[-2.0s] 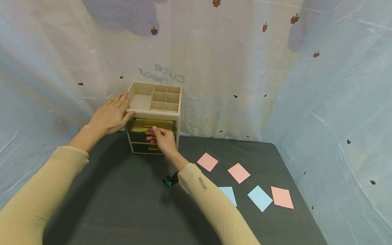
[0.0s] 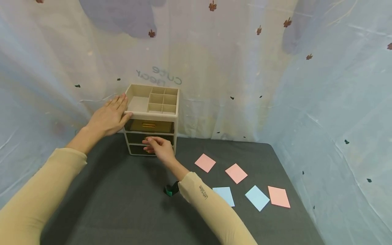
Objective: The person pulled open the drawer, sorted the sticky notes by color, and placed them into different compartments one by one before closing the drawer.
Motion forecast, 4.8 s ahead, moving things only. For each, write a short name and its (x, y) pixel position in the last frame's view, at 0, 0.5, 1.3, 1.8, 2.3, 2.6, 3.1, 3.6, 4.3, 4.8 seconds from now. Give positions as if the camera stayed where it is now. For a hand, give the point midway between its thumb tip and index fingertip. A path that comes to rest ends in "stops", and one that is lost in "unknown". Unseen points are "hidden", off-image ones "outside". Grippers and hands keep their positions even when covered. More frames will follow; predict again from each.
translucent drawer with gold handle: (143, 137) (143, 137) (143, 137) (149, 138) (149, 138) (150, 138) (149, 139) (149, 142) (148, 145) (146, 148)
right hand: (143, 138) (146, 145) (148, 140) (148, 140) (148, 140) (147, 141) (147, 143) (146, 146) (143, 153) (141, 159)

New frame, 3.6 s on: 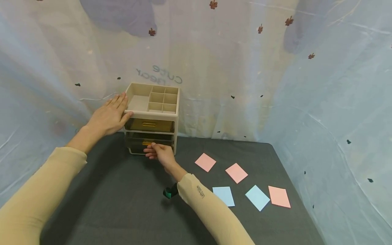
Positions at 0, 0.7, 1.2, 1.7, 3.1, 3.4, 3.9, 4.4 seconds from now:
translucent drawer with gold handle: (149, 142) (147, 145) (146, 147) (145, 150) stops
right hand: (146, 145) (143, 152) (141, 158) (139, 164) (147, 170) (157, 169) (181, 168) (211, 171)

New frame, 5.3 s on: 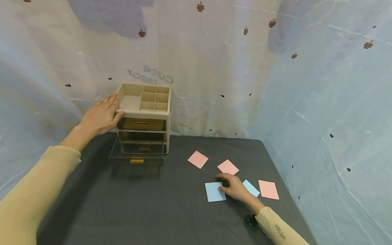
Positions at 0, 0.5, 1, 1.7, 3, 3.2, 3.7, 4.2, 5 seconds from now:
blue sticky note: (215, 192) (215, 192) (215, 192) (216, 191) (217, 188) (215, 185) (208, 177) (203, 167) (186, 150)
right hand: (216, 183) (215, 186) (214, 186) (214, 185) (218, 183) (216, 180) (212, 172) (209, 163) (193, 146)

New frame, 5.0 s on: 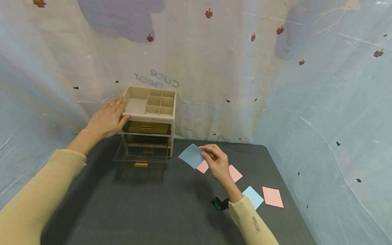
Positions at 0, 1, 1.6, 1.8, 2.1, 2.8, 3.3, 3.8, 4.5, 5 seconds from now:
blue sticky note: (192, 157) (166, 150) (154, 147) (149, 146) (143, 146) (134, 151) (130, 156) stops
right hand: (198, 152) (171, 144) (157, 141) (152, 140) (145, 140) (133, 144) (129, 149) (129, 150) (132, 152) (133, 153)

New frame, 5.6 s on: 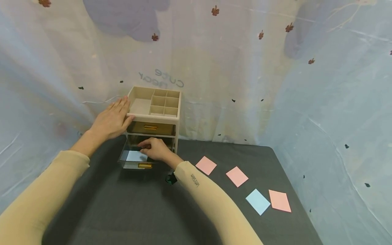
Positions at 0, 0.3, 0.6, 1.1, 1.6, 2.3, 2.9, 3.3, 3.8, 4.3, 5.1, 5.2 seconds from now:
right hand: (136, 149) (136, 146) (138, 146) (151, 145) (171, 151) (195, 166) (220, 169) (238, 174) (253, 188) (259, 198) (258, 203) (258, 202)

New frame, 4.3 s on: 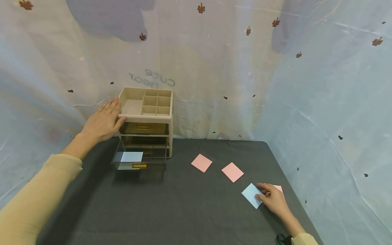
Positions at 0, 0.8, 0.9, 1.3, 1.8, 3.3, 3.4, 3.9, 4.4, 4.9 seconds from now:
blue sticky note: (252, 195) (254, 196) (254, 196) (255, 195) (255, 195) (250, 187) (248, 185) (238, 177) (224, 167) (208, 161)
right hand: (255, 191) (254, 197) (254, 196) (254, 195) (255, 193) (254, 179) (253, 178) (243, 169) (229, 160) (215, 154)

